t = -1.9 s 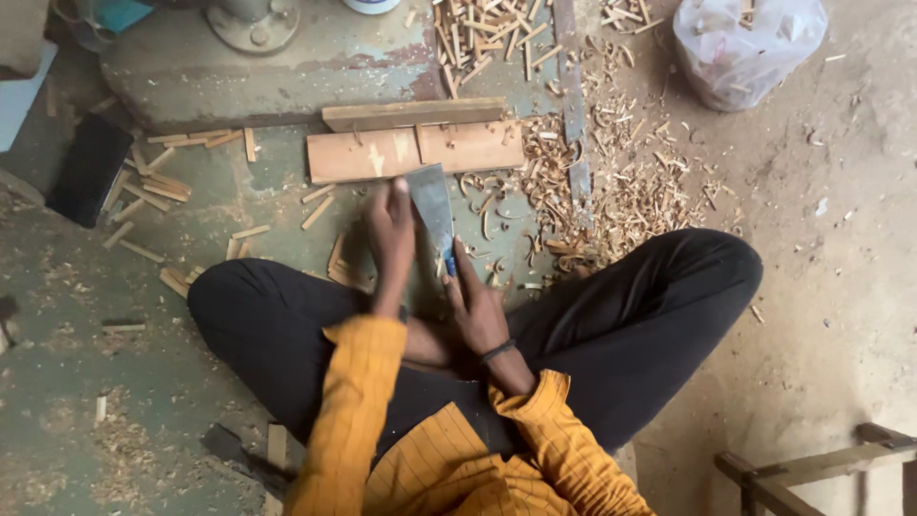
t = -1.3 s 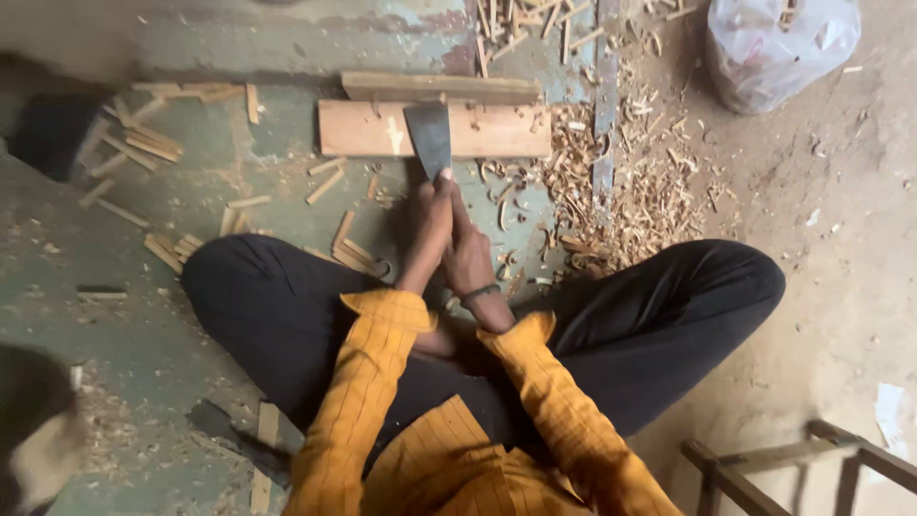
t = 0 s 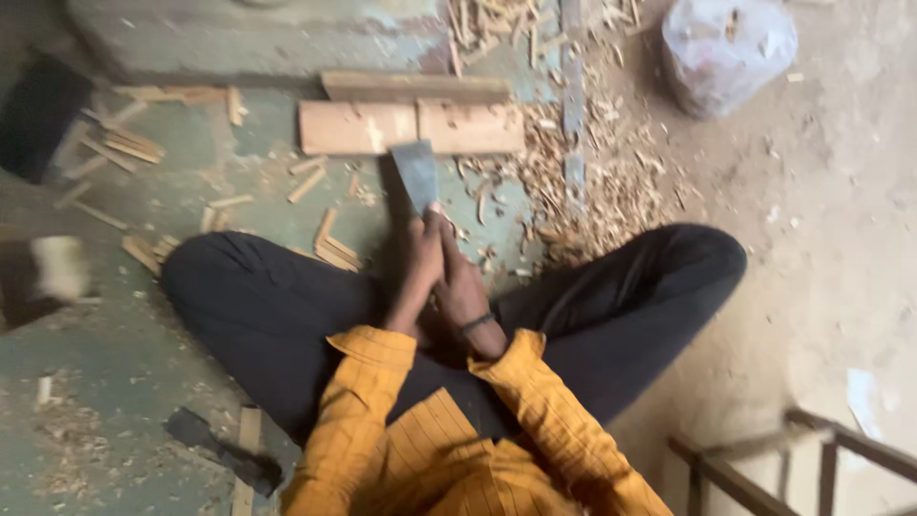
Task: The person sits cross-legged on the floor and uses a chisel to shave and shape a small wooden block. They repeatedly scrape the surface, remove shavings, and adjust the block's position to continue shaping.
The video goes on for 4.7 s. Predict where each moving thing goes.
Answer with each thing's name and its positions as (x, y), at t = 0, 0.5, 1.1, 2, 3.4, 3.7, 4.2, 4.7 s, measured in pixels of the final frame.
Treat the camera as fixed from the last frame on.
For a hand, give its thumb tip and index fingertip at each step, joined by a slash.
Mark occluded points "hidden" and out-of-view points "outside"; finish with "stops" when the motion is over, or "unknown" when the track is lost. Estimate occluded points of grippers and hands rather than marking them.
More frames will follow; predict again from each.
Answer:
flat metal scraper with blue collar: (424, 198) (419, 158) (505, 218) (490, 219) (497, 216) (490, 208) (468, 214) (435, 213)
small thin wooden strip: (418, 119) (427, 112) (437, 102) hidden hidden hidden hidden hidden
small thin wooden strip: (307, 165) (307, 165) (307, 165) (307, 165) (425, 119) stops
left hand: (435, 204)/(446, 231) (436, 163)/(431, 183) (427, 122)/(422, 116) (260, 165)/(244, 139) (422, 148)/(425, 131) (420, 150)/(428, 128) (420, 157)/(406, 139) (443, 226)/(461, 241)
right hand: (436, 265)/(447, 215) (420, 204)/(436, 163) (499, 261)/(498, 235) (487, 263)/(488, 237) (481, 272)/(497, 236) (482, 271)/(508, 228) (473, 268)/(486, 231) (453, 277)/(458, 238)

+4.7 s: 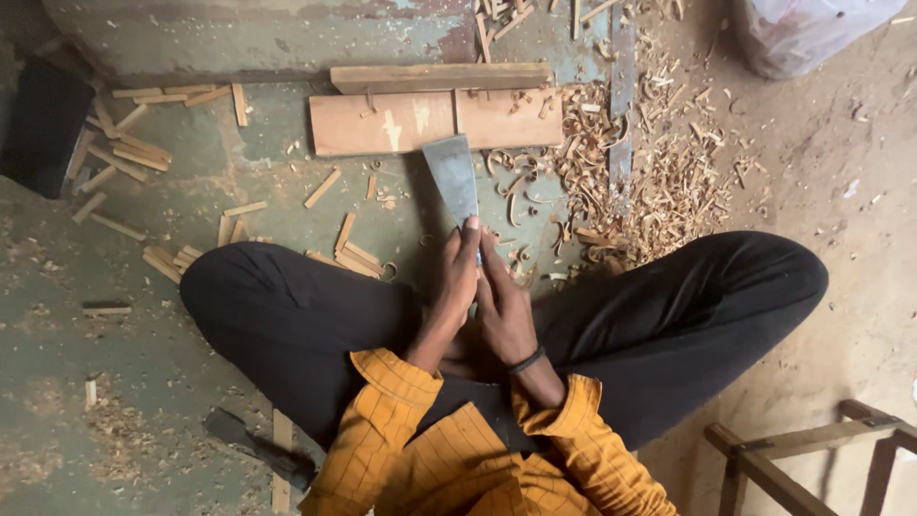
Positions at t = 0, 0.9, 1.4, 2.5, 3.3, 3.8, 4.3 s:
flat metal scraper with blue collar: (461, 208) (470, 182) (465, 201) (459, 199) (482, 194) (460, 196) (458, 198)
left hand: (470, 222)/(489, 235) (480, 199)/(491, 213) (475, 213)/(490, 229) (469, 209)/(483, 222) (492, 208)/(490, 196) (474, 203)/(484, 222) (475, 208)/(479, 222)
right hand: (480, 278)/(486, 236) (484, 259)/(495, 218) (481, 270)/(490, 229) (474, 267)/(484, 225) (484, 259)/(499, 219) (471, 263)/(483, 223) (471, 264)/(482, 221)

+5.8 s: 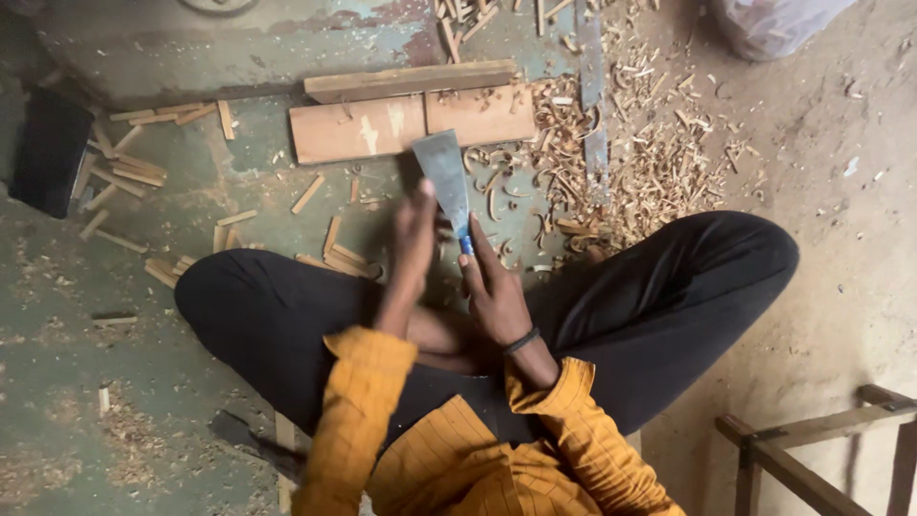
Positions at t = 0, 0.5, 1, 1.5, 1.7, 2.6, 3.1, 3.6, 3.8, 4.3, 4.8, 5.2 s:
flat metal scraper with blue collar: (454, 205) (444, 194) (464, 199) (457, 198) (453, 187) (499, 181) (477, 175) (470, 179) (477, 185) (443, 194) (438, 197) (443, 204)
left hand: (427, 188)/(439, 196) (461, 201)/(468, 220) (479, 207)/(486, 208) (471, 207)/(478, 213) (468, 190)/(475, 208) (415, 112)/(422, 97) (440, 109)/(443, 91) (415, 95)/(410, 87) (410, 117)/(399, 108) (449, 209)/(461, 215) (447, 211)/(460, 215) (453, 218)/(462, 225)
right hand: (467, 264)/(476, 221) (456, 256)/(466, 211) (468, 262)/(480, 218) (468, 265)/(479, 218) (463, 249)/(473, 198) (496, 230)/(500, 204) (475, 222)/(481, 194) (468, 224)/(477, 197) (473, 232)/(485, 202) (456, 260)/(465, 216) (450, 262)/(459, 215) (455, 268)/(465, 222)

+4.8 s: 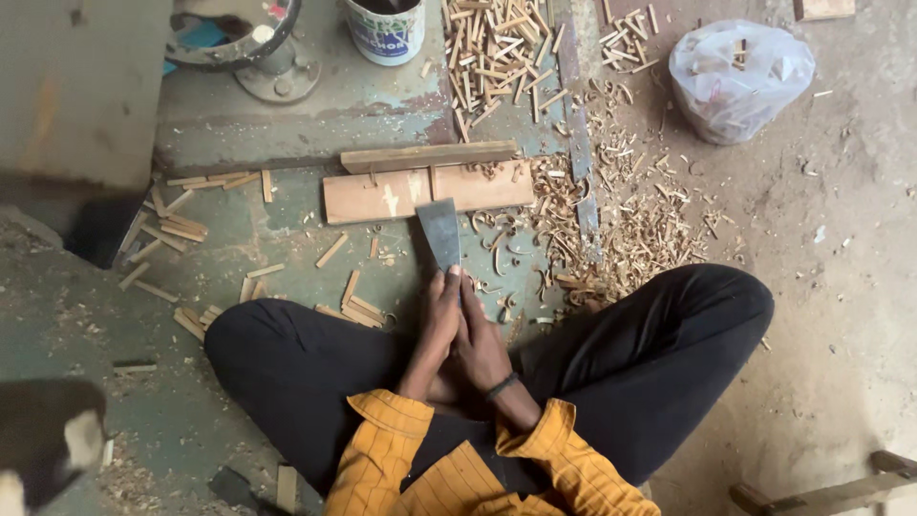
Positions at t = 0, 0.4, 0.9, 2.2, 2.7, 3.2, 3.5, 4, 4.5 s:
flat metal scraper with blue collar: (447, 257) (451, 262) (446, 253) (438, 215) (498, 258) (470, 257) (440, 248) (429, 216) (543, 251)
left hand: (454, 270)/(465, 274) (460, 276)/(468, 283) (455, 261)/(462, 272) (449, 219)/(452, 234) (434, 182)/(422, 180) (420, 177)/(416, 175) (439, 251)/(449, 259) (430, 215)/(443, 228) (424, 186)/(430, 178)
right hand: (458, 316)/(466, 271) (462, 321)/(471, 278) (455, 312)/(467, 266) (444, 272)/(457, 230) (498, 305)/(503, 274) (473, 303)/(485, 268) (456, 302)/(464, 268) (434, 264)/(443, 227) (538, 299)/(536, 272)

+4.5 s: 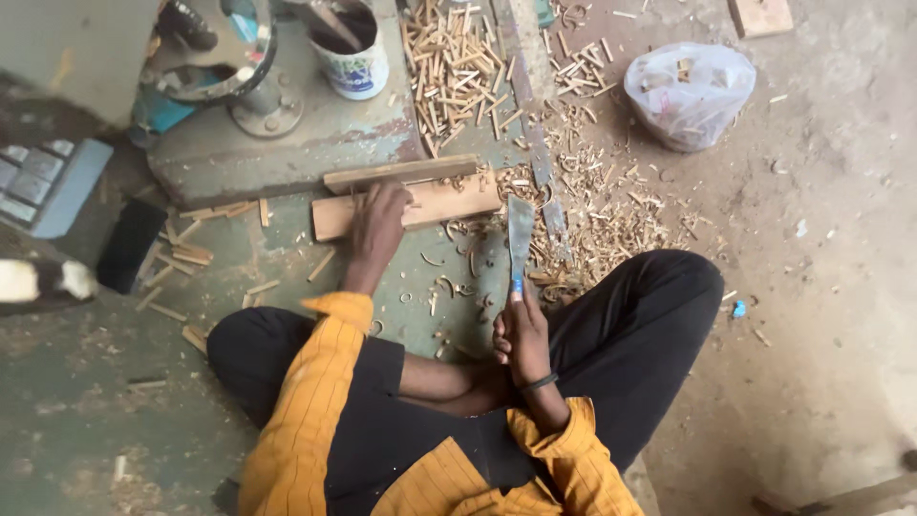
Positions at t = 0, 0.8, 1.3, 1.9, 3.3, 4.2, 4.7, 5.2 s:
flat metal scraper with blue collar: (517, 255) (506, 261) (500, 260) (507, 260) (493, 267) (445, 276) (431, 277) (433, 276)
small thin wooden strip: (321, 265) (321, 265) (321, 265) (328, 256) (404, 200) stops
left hand: (405, 205)/(410, 198) (358, 168)/(352, 159) (306, 270)/(299, 256) (329, 266)/(324, 256) (417, 230)/(382, 204) (423, 254)/(417, 257) (439, 286)/(460, 299) (441, 289)/(461, 299)
right hand: (516, 299)/(515, 276) (502, 301)/(499, 282) (500, 299)/(498, 278) (505, 301)/(507, 278) (484, 314)/(487, 295) (455, 326)/(464, 288) (443, 326)/(451, 295) (452, 330)/(454, 294)

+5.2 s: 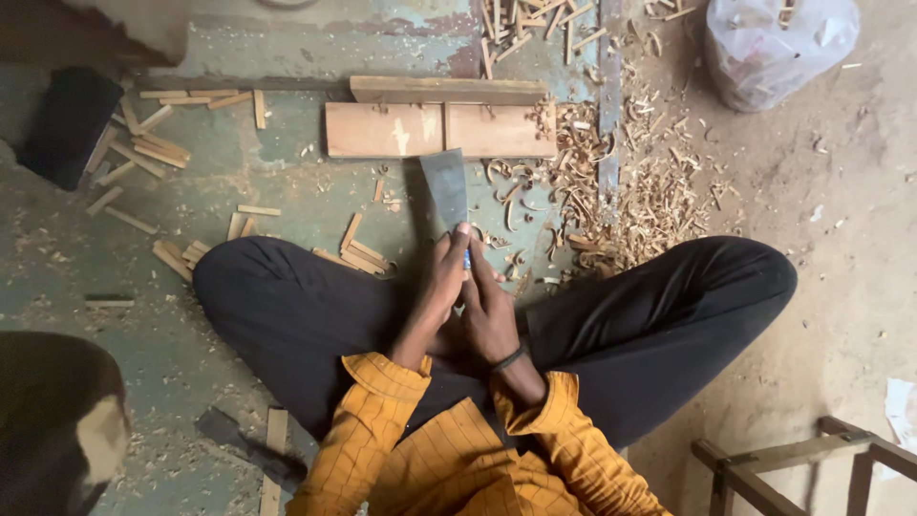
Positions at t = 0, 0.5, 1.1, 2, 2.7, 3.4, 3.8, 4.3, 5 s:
flat metal scraper with blue collar: (453, 215) (447, 166) (457, 197) (503, 196) (511, 214) (455, 210) (448, 171) (512, 202) (459, 211)
left hand: (460, 231)/(477, 242) (461, 179)/(466, 202) (471, 202)/(477, 213) (433, 144)/(432, 149) (448, 133)/(445, 124) (460, 214)/(480, 227) (462, 172)/(474, 192) (445, 129)/(434, 122) (442, 193)/(456, 205)
right hand: (469, 280)/(476, 240) (458, 233)/(468, 199) (464, 258)/(476, 222) (502, 254)/(499, 226) (508, 268)/(510, 236) (465, 269)/(474, 230) (459, 230)/(472, 195) (506, 252)/(504, 227) (466, 264)/(479, 224)

